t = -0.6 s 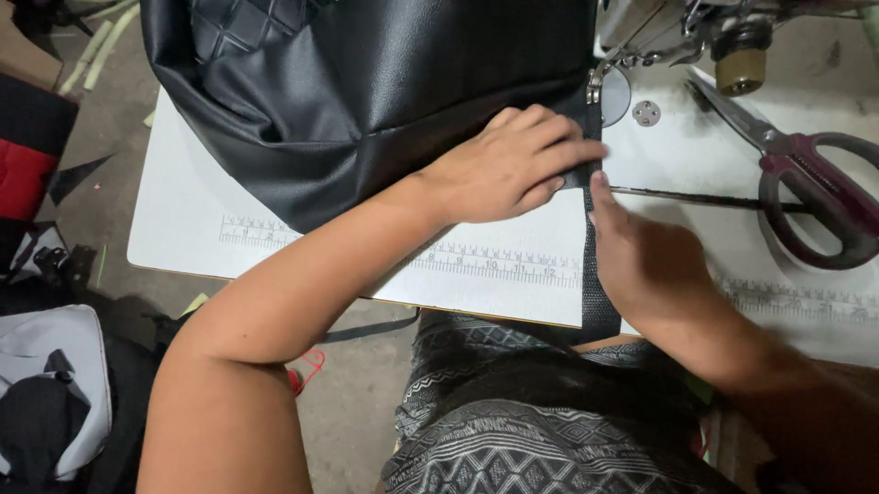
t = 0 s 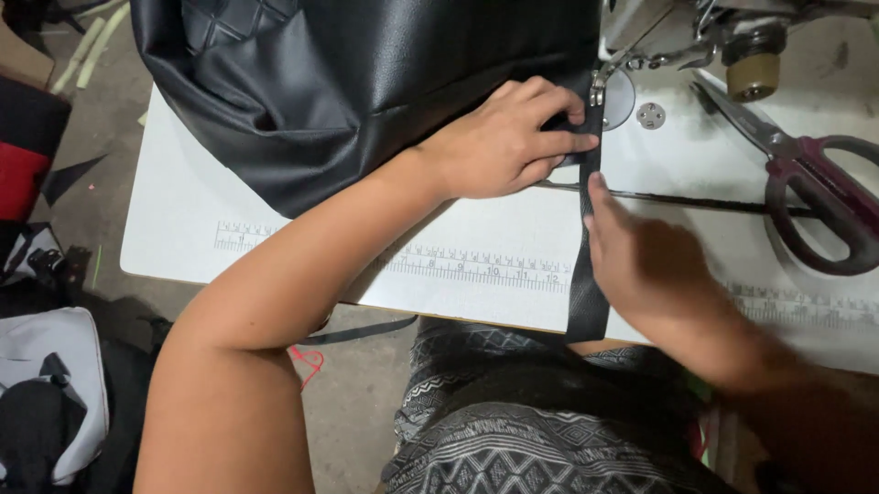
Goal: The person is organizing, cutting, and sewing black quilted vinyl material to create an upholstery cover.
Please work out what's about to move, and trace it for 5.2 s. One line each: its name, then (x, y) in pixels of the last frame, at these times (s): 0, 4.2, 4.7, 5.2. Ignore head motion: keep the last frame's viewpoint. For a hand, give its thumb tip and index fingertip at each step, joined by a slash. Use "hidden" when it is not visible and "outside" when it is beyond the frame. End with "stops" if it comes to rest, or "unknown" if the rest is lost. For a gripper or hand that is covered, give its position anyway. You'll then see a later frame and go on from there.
black quilted vinyl seat cover: (364, 82) (328, 139) (320, 142) (324, 161)
scissors with maroon handles: (793, 159) (625, 255) (633, 298) (640, 242)
black webbing strap: (588, 274) (484, 307) (481, 298) (469, 328)
left hand: (564, 158)/(595, 143) (472, 246)/(472, 230) (468, 241)/(471, 223) (455, 295)/(470, 275)
right hand: (590, 230)/(597, 177) (641, 246)/(591, 273) (670, 291)/(601, 313) (689, 282)/(633, 245)

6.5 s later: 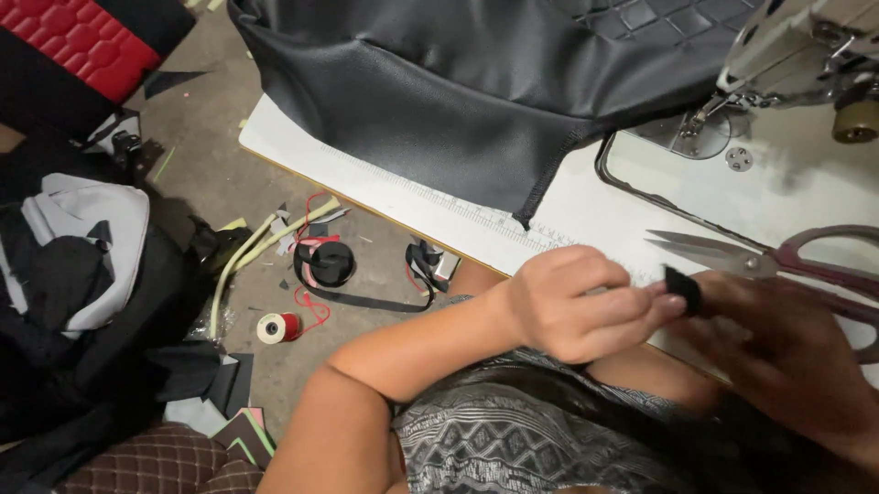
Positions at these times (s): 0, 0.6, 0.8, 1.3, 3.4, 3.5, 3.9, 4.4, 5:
black quilted vinyl seat cover: (474, 82) (474, 82) (503, 27) (462, 127) (455, 143) (456, 140) (464, 167) stops
scissors with maroon handles: (776, 262) (776, 262) (776, 262) (843, 287) outside outside stops
black webbing strap: (683, 290) (745, 353) (758, 333) (793, 359) outside outside (698, 267) (693, 268) (669, 222)
left hand: (666, 303)/(668, 300) (745, 322)/(758, 316) (647, 177)/(682, 117) (375, 223)/(405, 202) (661, 223)/(675, 182) (665, 221)/(679, 187) (698, 110)/(667, 104) (653, 145)/(625, 135) (665, 157)/(646, 156)
right hand: (671, 325)/(661, 317) (737, 284)/(745, 314) (791, 257)/(798, 265) outside outside outside (682, 166)/(683, 176) (669, 157)/(657, 180) (671, 178)/(674, 187)

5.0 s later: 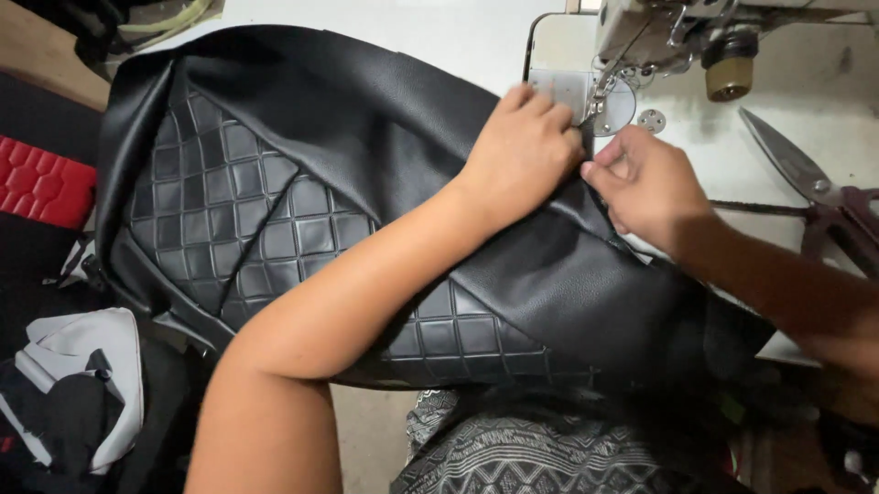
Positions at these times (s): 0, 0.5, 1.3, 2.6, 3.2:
black quilted vinyl seat cover: (378, 226) (375, 221) (389, 214) (388, 189) (391, 187)
black webbing strap: (604, 209) (587, 172) (601, 199) (645, 230) (645, 229)
left hand: (578, 149)/(561, 152) (573, 163)/(572, 149) (574, 167)/(582, 150) (570, 153)/(572, 149) (574, 154)/(576, 149)
right hand: (591, 167)/(599, 172) (594, 179)/(604, 173) (601, 219)/(598, 173) (641, 172)/(643, 168) (610, 139)/(600, 131)

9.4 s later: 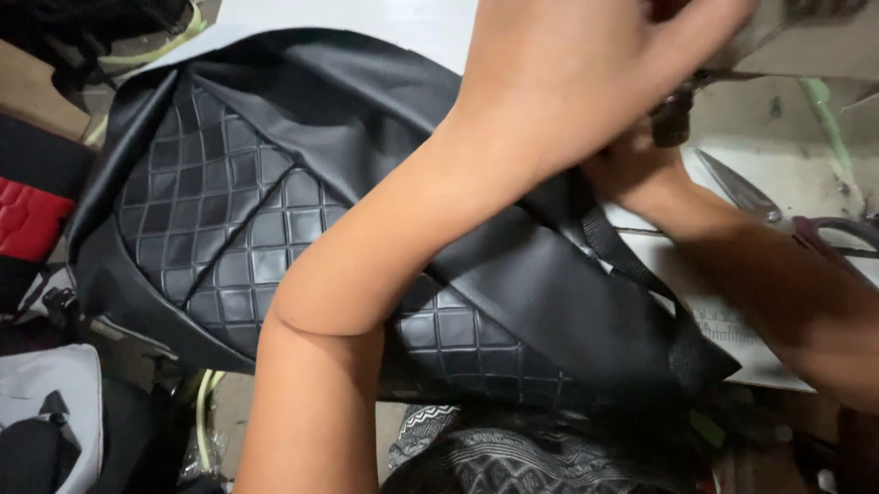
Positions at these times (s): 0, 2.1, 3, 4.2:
black quilted vinyl seat cover: (364, 226) (364, 226) (404, 208) (384, 207)
black webbing strap: (615, 252) (615, 252) (614, 233) (595, 217)
left hand: outside/(635, 39) (217, 162)/(191, 131) (461, 53)/(469, 73) (585, 380)/(615, 308)
right hand: (573, 150)/(583, 144) (807, 268)/(799, 232) (632, 267)/(606, 267) (596, 391)/(582, 356)

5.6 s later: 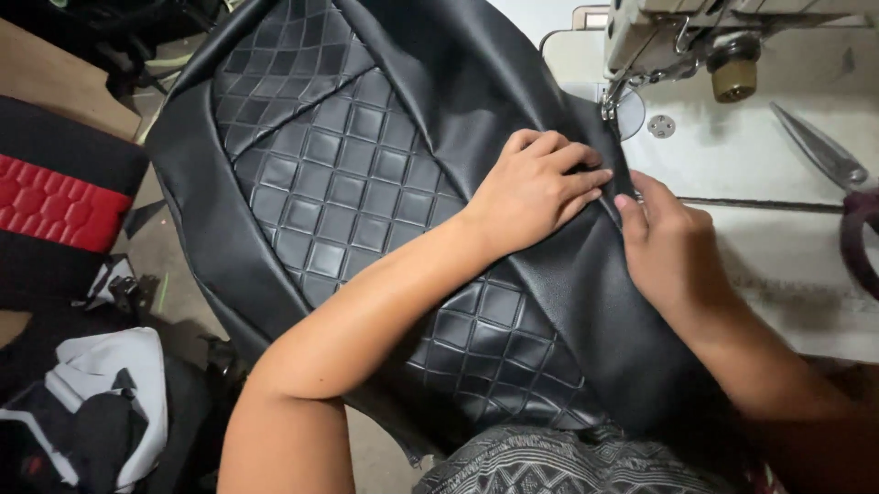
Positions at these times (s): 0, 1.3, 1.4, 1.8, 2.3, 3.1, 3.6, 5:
black quilted vinyl seat cover: (405, 220) (397, 190) (396, 188) (397, 184) (416, 179) (397, 186) (404, 155) (410, 165)
black webbing strap: (625, 189) hidden hidden hidden hidden hidden hidden (656, 303)
left hand: (599, 192)/(606, 175) (598, 184)/(612, 169) (599, 183)/(612, 168) (599, 156)/(606, 149) (589, 137)/(596, 137) (588, 187)/(583, 164) (603, 154)/(593, 145) (602, 210)/(615, 154)
right hand: (625, 203)/(633, 177) (612, 237)/(615, 201) (613, 236)/(615, 199) (614, 219)/(616, 182) (608, 180)/(615, 169) (616, 194)/(621, 192) (616, 176)/(613, 179) (630, 184)/(631, 180)

